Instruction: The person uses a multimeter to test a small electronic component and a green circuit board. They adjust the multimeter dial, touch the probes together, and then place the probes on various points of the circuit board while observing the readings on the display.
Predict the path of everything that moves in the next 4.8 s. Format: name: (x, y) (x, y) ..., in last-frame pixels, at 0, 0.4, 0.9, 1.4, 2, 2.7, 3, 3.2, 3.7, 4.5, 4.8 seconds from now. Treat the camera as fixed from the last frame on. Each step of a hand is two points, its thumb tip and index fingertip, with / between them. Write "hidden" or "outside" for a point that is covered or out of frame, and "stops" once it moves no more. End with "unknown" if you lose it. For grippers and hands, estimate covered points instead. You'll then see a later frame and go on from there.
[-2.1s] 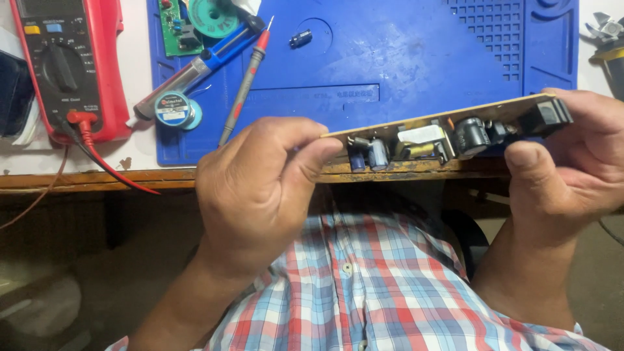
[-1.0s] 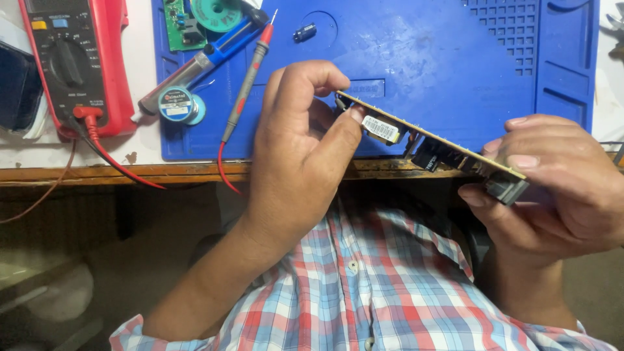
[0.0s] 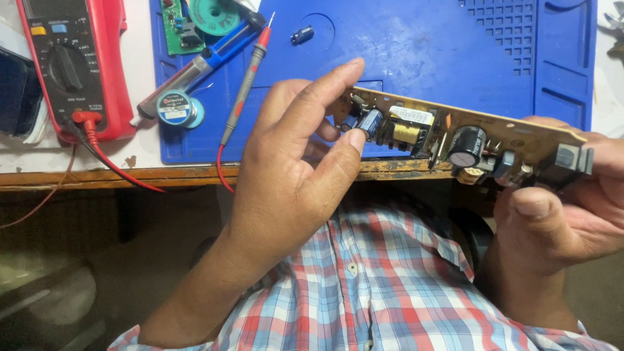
green and tan circuit board: (460, 133) (456, 133) (422, 88) (380, 129) stops
red-tipped multimeter probe: (246, 85) (246, 85) (246, 85) (246, 85) (246, 85) (309, 73) (283, 101) (239, 117) (218, 225) (271, 338) (335, 346)
black-tipped multimeter probe: hidden hidden hidden hidden hidden hidden hidden hidden hidden (204, 342) (282, 302)
left hand: (354, 139)/(359, 68) (350, 137)/(355, 73) (338, 108)/(342, 86) (232, 234)/(237, 233) (279, 150)/(276, 137) outside/(87, 340) outside (97, 262)/(107, 225) (233, 238)/(238, 179) outside (331, 307)/(315, 218)
right hand: (524, 196)/(562, 154) (511, 176)/(556, 147) (483, 103)/(512, 76) (492, 276)/(465, 239) (343, 216)/(335, 190) (273, 203)/(266, 196) (264, 210)/(267, 215) (233, 266)/(247, 249) outside (223, 332)/(211, 299) (288, 311)/(279, 243)

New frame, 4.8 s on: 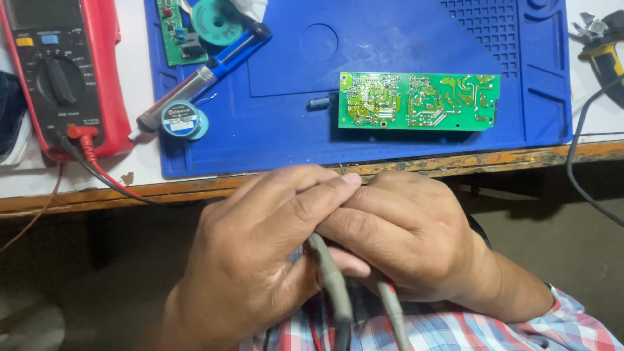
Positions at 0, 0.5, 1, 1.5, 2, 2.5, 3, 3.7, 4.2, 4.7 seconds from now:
green and tan circuit board: (419, 101) (419, 101) (426, 111) (422, 83) (413, 95) (412, 124) (404, 125) stops
red-tipped multimeter probe: (386, 291) (587, 97) (534, 137) (553, 101) (529, 133) (510, 164) (542, 148) (467, 166) (475, 167) (471, 169)
black-tipped multimeter probe: (326, 263) (272, 192) (332, 125) (317, 111) (307, 144) (313, 186) (306, 183) (306, 183) (305, 177) (303, 178)
left hand: (371, 264)/(350, 182) (319, 189)/(304, 135) (347, 124)/(345, 107) (329, 116)/(327, 86) (337, 148)/(320, 119) (350, 193)/(348, 138) (345, 183)/(339, 142) (346, 181)/(342, 145) (345, 171)/(341, 141) (344, 170)/(341, 144)
right hand: (341, 263)/(315, 212) outside/(588, 61) (470, 135)/(501, 87) (509, 52)/(506, 40) (464, 144)/(501, 74) (452, 181)/(496, 125) (558, 166)/(519, 100) (419, 147)/(429, 134) (422, 139)/(429, 137) (420, 141)/(425, 139)

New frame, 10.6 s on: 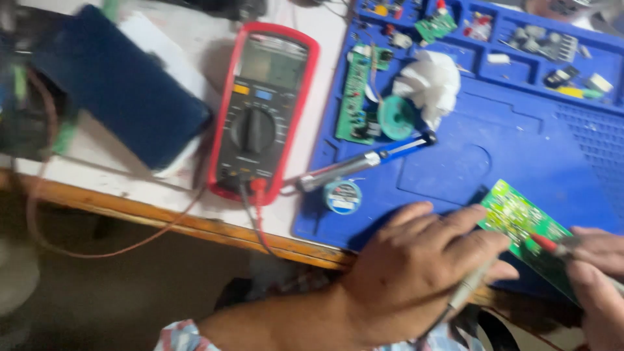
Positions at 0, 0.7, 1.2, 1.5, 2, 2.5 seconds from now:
red-tipped multimeter probe: (585, 261) (620, 275) (616, 270) (610, 270) (613, 271) (614, 273)
black-tipped multimeter probe: (473, 281) (454, 241) (453, 235) stops
left hand: (509, 279)/(507, 241) (502, 252)/(496, 216) (503, 247)/(490, 207) (502, 244)/(490, 207) (507, 243)/(497, 210) (508, 244)/(497, 212)
right hand: (580, 269)/(574, 255) (564, 237)/(575, 233) (556, 240)/(569, 230) (547, 245)/(564, 228) (552, 243)/(566, 234) (552, 246)/(571, 236)

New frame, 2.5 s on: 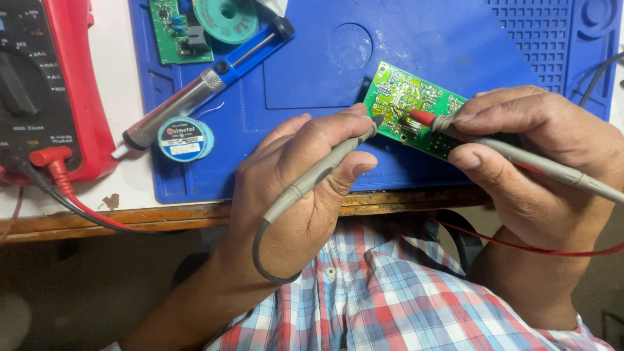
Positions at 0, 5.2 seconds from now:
black-tipped multimeter probe: (320, 171) (378, 179)
left hand: (371, 164)/(369, 124) (418, 181)/(403, 143)

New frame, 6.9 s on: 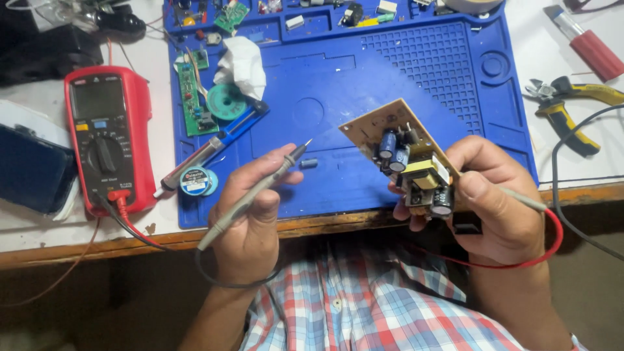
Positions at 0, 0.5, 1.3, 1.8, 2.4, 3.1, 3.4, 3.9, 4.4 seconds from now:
green and tan circuit board: (409, 161) (415, 152) (509, 131) (561, 156) (562, 171) (556, 176) (550, 177) (542, 179) (483, 181)
red-tipped multimeter probe: (509, 193) (509, 185) (459, 156) (497, 172) (495, 184) (490, 188) (487, 189) (482, 190) (559, 191)
left hand: (269, 195)/(280, 158) (281, 195)/(288, 159) (275, 196)/(275, 162) (273, 194)/(277, 160) (275, 193)/(281, 163) (277, 193)/(282, 161) (276, 193)/(282, 163) (276, 193)/(281, 159) (282, 196)/(286, 159)
right hand: (463, 182)/(441, 179) (460, 165)/(436, 172) (526, 145)/(432, 148) (564, 170)/(518, 172) (569, 183)/(516, 183) (564, 188)/(514, 187) (562, 189)/(511, 188) (557, 190)/(504, 188) (529, 186)/(479, 176)

